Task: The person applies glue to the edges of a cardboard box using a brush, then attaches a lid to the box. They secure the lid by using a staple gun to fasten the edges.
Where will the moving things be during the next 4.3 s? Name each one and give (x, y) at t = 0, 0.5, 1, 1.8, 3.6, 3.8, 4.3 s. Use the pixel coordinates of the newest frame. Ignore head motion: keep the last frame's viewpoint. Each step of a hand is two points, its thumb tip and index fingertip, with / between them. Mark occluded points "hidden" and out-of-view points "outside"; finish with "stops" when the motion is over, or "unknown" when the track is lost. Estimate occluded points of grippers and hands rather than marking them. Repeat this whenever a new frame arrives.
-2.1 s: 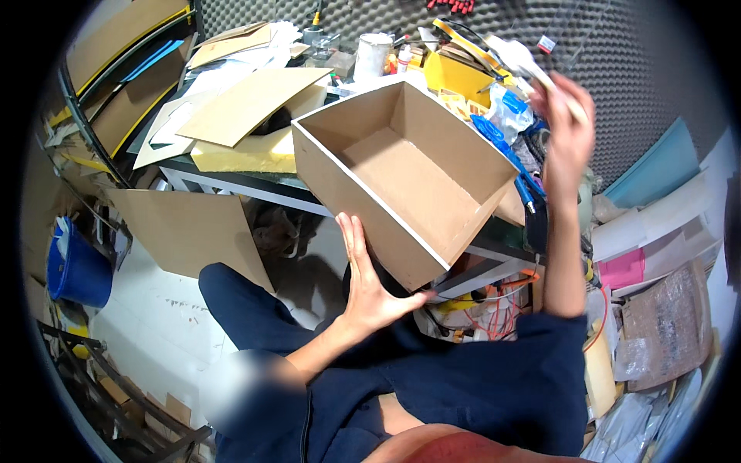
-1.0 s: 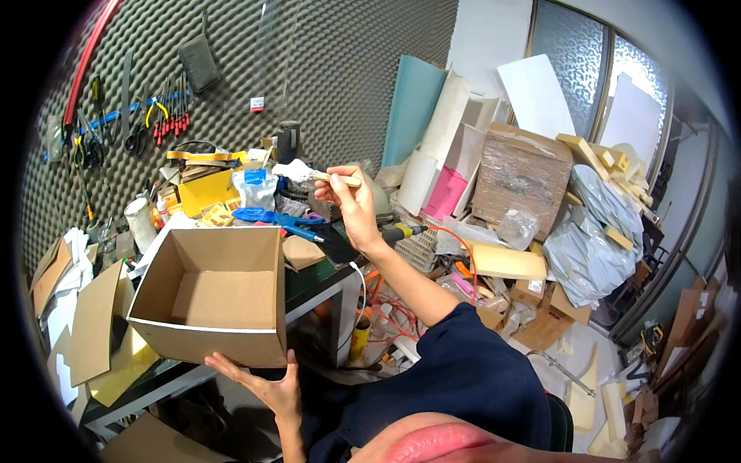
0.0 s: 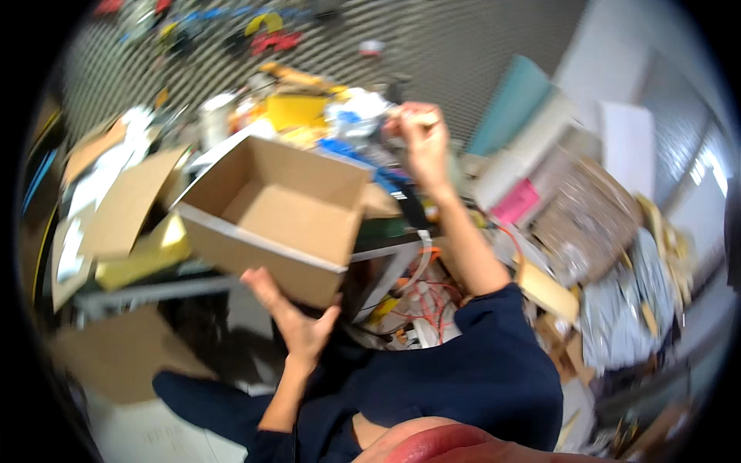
glue brush with wooden handle: (388, 111) (230, 73) (228, 84) (419, 179) (399, 210) (398, 210) (398, 204)
left hand: (336, 301)/(259, 271) (356, 306)/(273, 273) (354, 306)/(269, 275) (338, 302)/(258, 270) (332, 302)/(253, 271) stops
right hand: (407, 113)/(404, 110) (231, 63)/(232, 60) (228, 75)/(229, 72) (463, 179)/(446, 186) (423, 217)/(428, 214) (421, 210)/(427, 207) (422, 199)/(425, 202)

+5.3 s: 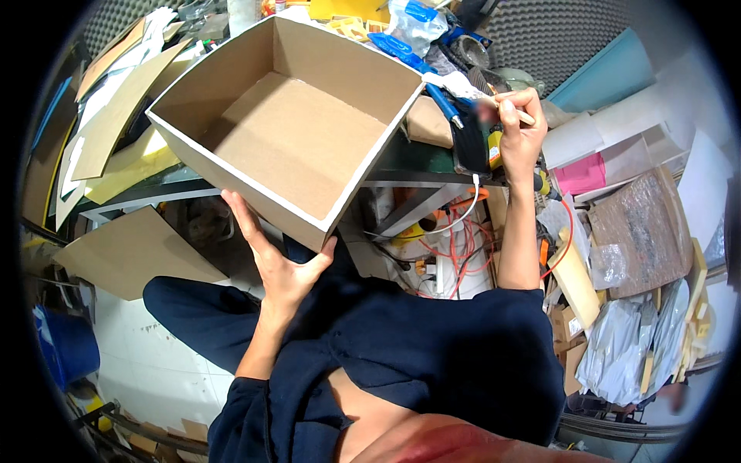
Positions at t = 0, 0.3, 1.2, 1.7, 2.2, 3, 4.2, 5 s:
open brown cardboard box: (284, 130) (284, 130) (289, 135) (300, 134) (300, 134) (300, 134) (281, 128) (307, 160)
glue brush with wooden handle: (475, 95) (474, 95) (434, 193) (479, 174) (489, 168) outside hidden hidden
flat brown cardboard lid: (119, 109) (119, 109) (119, 109) (119, 109) (119, 109) (119, 109) (146, 17) (307, 65)
right hand: (505, 99)/(500, 106) (504, 102)/(502, 105) (481, 198)/(490, 194) (526, 205)/(520, 201) (528, 196)/(523, 197) outside (312, 236)/(405, 153) (461, 143)/(457, 109)

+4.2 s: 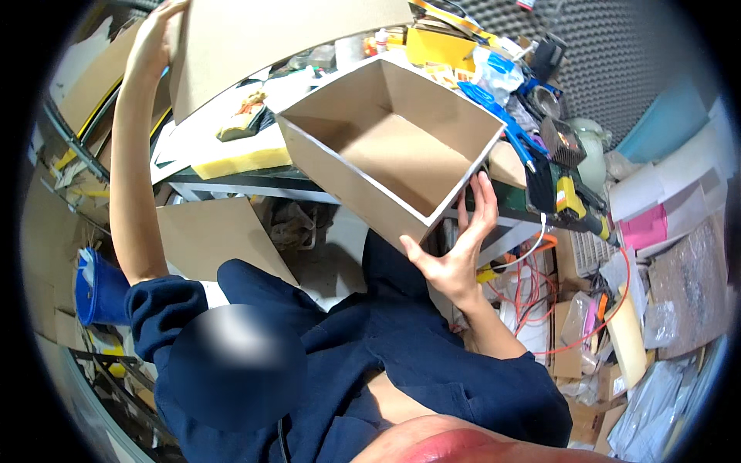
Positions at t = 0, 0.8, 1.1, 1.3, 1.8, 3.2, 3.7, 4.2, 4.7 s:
open brown cardboard box: (390, 153) (410, 182) stops
flat brown cardboard lid: (272, 32) (416, 105) (422, 113) (423, 112) (424, 128) (418, 117) (420, 125) (415, 117) (414, 123)
left hand: (174, 4)/(171, 2) (351, 44)/(349, 52) (352, 42)/(347, 42) (353, 45)/(344, 43) (297, 111)/(305, 99) (294, 152)/(293, 139) (299, 157)/(299, 147) (307, 157)/(302, 147) (315, 157)/(312, 146)
right hand: (407, 239)/(489, 183) (532, 180)/(531, 153) (534, 174)/(530, 148) (531, 173)/(525, 146) (525, 186)/(527, 165) (510, 175)/(510, 169) (514, 179)/(516, 179) (516, 176)/(518, 177) (532, 168)/(523, 179)

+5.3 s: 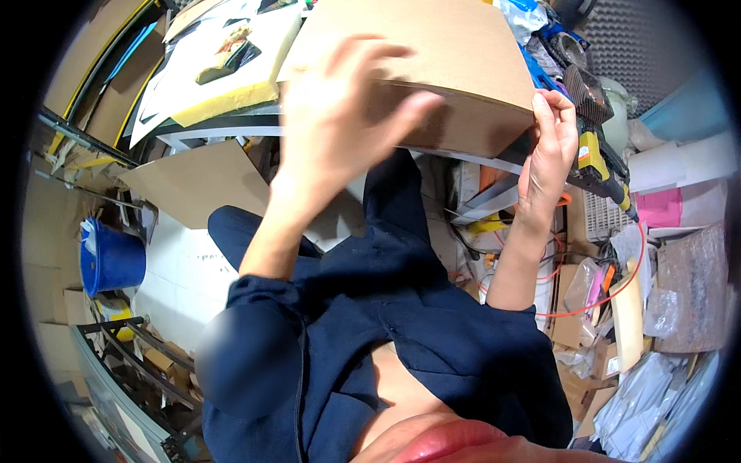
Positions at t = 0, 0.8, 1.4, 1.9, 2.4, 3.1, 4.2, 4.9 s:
left hand: (426, 98)/(397, 57) (272, 79)/(272, 68) (272, 94)/(269, 84) (270, 90)/(275, 78) (266, 84)/(269, 81) (274, 85)/(269, 80) (277, 80)/(278, 81) (283, 82)/(294, 63)
right hand: (540, 96)/(542, 93) (543, 122)/(538, 113) (534, 121)/(538, 122) (556, 120)/(545, 128) (552, 114)/(536, 131) (532, 117)/(532, 123) (545, 107)/(545, 123) (573, 140)/(566, 140)

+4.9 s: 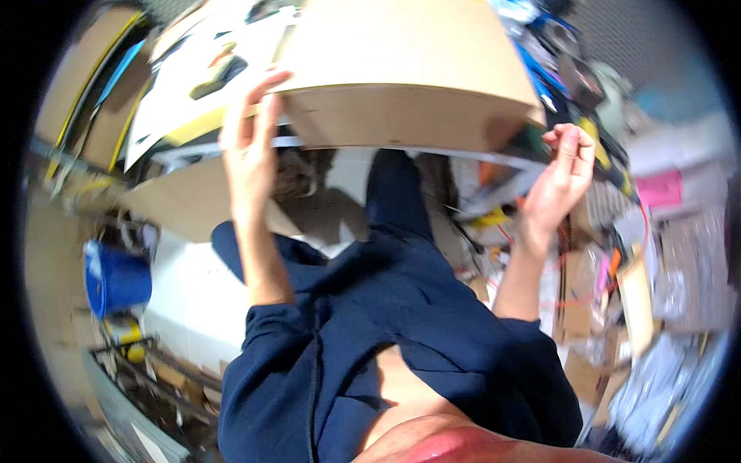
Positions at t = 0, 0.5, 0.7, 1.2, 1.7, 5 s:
left hand: (274, 97)/(284, 75) (247, 98)/(258, 68) (240, 105)/(251, 71) (221, 117)/(221, 91) (215, 121)/(210, 97) (103, 315)/(62, 236)
right hand: (572, 130)/(564, 130) (573, 240)/(564, 237) (547, 202)/(547, 203) (529, 183)/(532, 179) (529, 183)/(532, 180) unknown

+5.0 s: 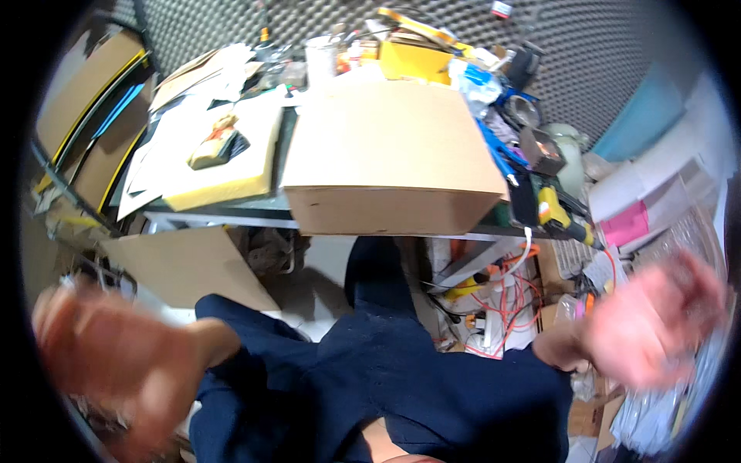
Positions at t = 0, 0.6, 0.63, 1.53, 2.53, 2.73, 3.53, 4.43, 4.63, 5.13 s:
yellow and black pneumatic staple gun: (559, 213) (559, 213) (559, 213) (559, 213) (559, 213) (559, 213) (551, 210) (492, 79) (364, 106) (338, 126)
left hand: (122, 357)/(82, 267) (276, 192)/(272, 182) (275, 193)/(271, 183) (228, 189)/(234, 192) (209, 231)/(216, 242) (213, 220)/(220, 232) (294, 189)/(292, 167) (297, 189)/(305, 163) stops
right hand: (669, 316)/(684, 249) (495, 199)/(497, 195) (496, 199)/(498, 196) (537, 271)/(531, 276) (489, 261)/(495, 256) (491, 264)/(497, 259) (565, 235)/(566, 198) (511, 95)/(517, 86) (338, 118)/(368, 95) (321, 138)/(373, 124)

